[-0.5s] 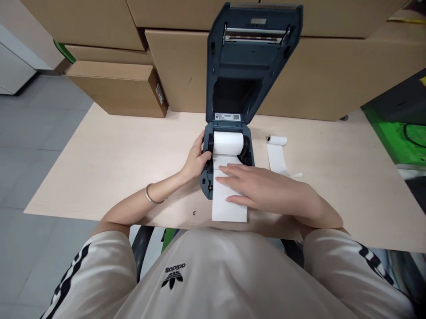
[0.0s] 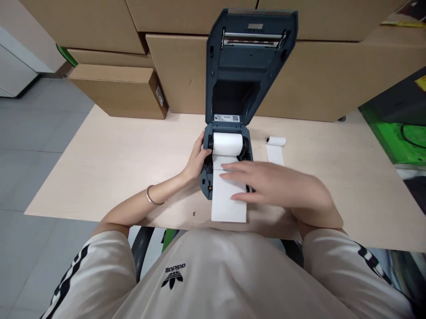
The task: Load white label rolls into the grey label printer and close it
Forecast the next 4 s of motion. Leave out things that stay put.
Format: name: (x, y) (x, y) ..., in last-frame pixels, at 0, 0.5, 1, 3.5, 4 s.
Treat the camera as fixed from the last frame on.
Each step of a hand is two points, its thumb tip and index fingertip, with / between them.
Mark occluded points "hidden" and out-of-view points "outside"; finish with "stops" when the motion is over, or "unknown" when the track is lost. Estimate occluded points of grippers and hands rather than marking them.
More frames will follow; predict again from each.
grey label printer lid: (244, 66) (244, 66) (244, 66) (230, 157) (230, 158)
left hand: (209, 149)/(209, 128) (218, 165)/(208, 126) (216, 172)/(215, 125) unknown
right hand: (231, 194)/(220, 178) (270, 101)/(275, 101) (266, 104)/(271, 89) (254, 164)/(245, 116) (252, 159)/(235, 119)

